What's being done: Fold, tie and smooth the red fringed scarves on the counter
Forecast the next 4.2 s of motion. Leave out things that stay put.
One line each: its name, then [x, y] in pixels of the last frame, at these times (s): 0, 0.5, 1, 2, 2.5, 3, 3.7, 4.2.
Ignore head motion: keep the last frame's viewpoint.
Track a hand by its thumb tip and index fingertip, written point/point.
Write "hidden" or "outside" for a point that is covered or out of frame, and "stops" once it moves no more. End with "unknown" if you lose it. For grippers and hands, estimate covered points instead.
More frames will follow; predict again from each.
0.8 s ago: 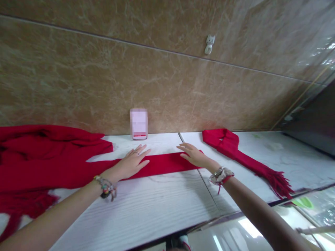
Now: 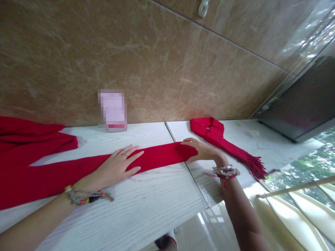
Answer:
red fringed scarf: [94, 167] [103, 164] [102, 163] [103, 164] [96, 166] [72, 173] [97, 168] [93, 167]
left hand: [140, 168]/[143, 153] [141, 169]/[147, 158] [140, 172]/[145, 157] [140, 172]/[146, 157] [142, 173]/[148, 158] [139, 173]/[145, 158] outside outside
right hand: [187, 160]/[179, 145] [192, 145]/[181, 139] [193, 157]/[185, 143] [186, 138]/[185, 140] [171, 148]/[165, 142] [188, 144]/[182, 139] [75, 197]/[65, 175] [74, 194]/[65, 178]

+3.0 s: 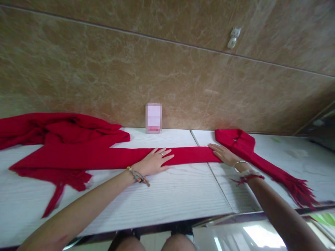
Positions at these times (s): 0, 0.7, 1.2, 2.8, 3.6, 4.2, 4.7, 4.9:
red fringed scarf: [126, 158] [142, 157] [139, 156] [135, 156] [131, 157] [134, 157] [132, 158] [138, 156]
left hand: [170, 168]/[174, 157] [69, 169]/[82, 150] [21, 154]/[36, 144] [43, 156]/[44, 146] [94, 163]/[104, 153] [77, 161]/[84, 149] [78, 158]/[85, 148] [132, 154]/[134, 143]
right hand: [213, 152]/[207, 146] [130, 173]/[125, 157] [129, 171]/[124, 160] [129, 171]/[124, 160] [128, 174]/[123, 161] [87, 166]/[92, 154] [178, 155]/[175, 149] [171, 156]/[170, 146]

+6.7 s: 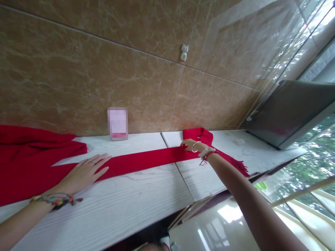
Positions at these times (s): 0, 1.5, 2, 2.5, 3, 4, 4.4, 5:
red fringed scarf: [107, 167] [107, 167] [113, 161] [100, 158] [94, 162] [90, 165] [91, 167] [95, 167]
left hand: [103, 167]/[109, 159] [111, 172]/[120, 164] [149, 164]/[154, 155] [152, 147]/[156, 145] [131, 157]/[134, 151] [133, 166]/[135, 154] [133, 166]/[137, 157] [38, 192]/[55, 176]
right hand: [181, 148]/[180, 146] [189, 146]/[188, 145] [195, 125]/[195, 123] unknown

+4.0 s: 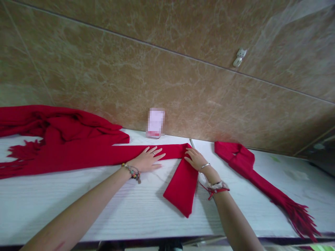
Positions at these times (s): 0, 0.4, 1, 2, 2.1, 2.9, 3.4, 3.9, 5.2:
red fringed scarf: [128, 154] [129, 156] [132, 157] [132, 157] [132, 156] [133, 156] [158, 162] [173, 173] [168, 168]
left hand: [162, 166]/[165, 155] [162, 166]/[166, 158] [96, 166]/[106, 156] [83, 159]/[88, 150] [82, 159]/[87, 149] [42, 154]/[46, 146] [160, 148]/[155, 147] [176, 153]/[173, 161] [128, 160]/[136, 161]
right hand: [184, 157]/[183, 154] [175, 162]/[173, 155] [176, 161]/[173, 155] [172, 163]/[167, 158] [172, 163]/[167, 158] [146, 169]/[139, 162] [169, 144]/[165, 143] [184, 165]/[176, 163] [189, 174]/[181, 170]

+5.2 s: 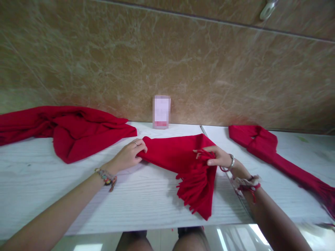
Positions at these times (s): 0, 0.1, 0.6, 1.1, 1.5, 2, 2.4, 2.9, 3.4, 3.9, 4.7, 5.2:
red fringed scarf: [181, 159] [180, 160] [183, 163] [183, 163] [174, 159] [175, 153] [183, 149] [187, 163] [191, 162] [197, 162] [190, 154] [190, 159]
left hand: [138, 154]/[146, 154] [136, 157]/[145, 157] [176, 166]/[181, 157] [181, 160]/[183, 162] [149, 150]/[155, 147] [148, 146]/[150, 146] [172, 137]/[175, 135] [191, 159]/[193, 154] [202, 172]/[199, 159] [196, 157]/[194, 148] [173, 163]/[184, 152] [165, 146]/[173, 139]
right hand: [205, 165]/[194, 160] [211, 172]/[196, 166] [200, 152]/[191, 149] [204, 152]/[201, 156] [200, 158]/[195, 159] [214, 162]/[216, 166] [223, 157]/[224, 159] [200, 152]/[199, 151] [220, 153]/[217, 154] [245, 170]/[238, 170] [203, 163]/[204, 163] [206, 169]/[203, 164]

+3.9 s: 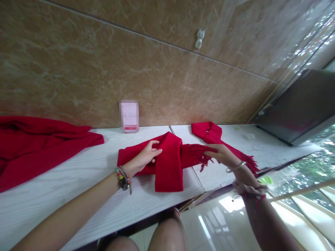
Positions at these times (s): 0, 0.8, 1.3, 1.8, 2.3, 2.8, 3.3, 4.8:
red fringed scarf: [165, 157] [160, 152] [159, 156] [161, 159] [160, 158] [162, 157] stops
left hand: [163, 152]/[162, 145] [144, 163]/[154, 151] [136, 149]/[143, 141] [147, 170]/[164, 158] [149, 161]/[159, 157] [139, 154]/[149, 145] [134, 150]/[140, 146] [152, 167]/[159, 157]
right hand: [198, 155]/[194, 156] [172, 157]/[172, 157] [172, 161]/[170, 158] [175, 142]/[176, 139] [175, 133]/[175, 129] [160, 139]/[158, 131] [158, 160]/[150, 156] [183, 136]/[178, 134]

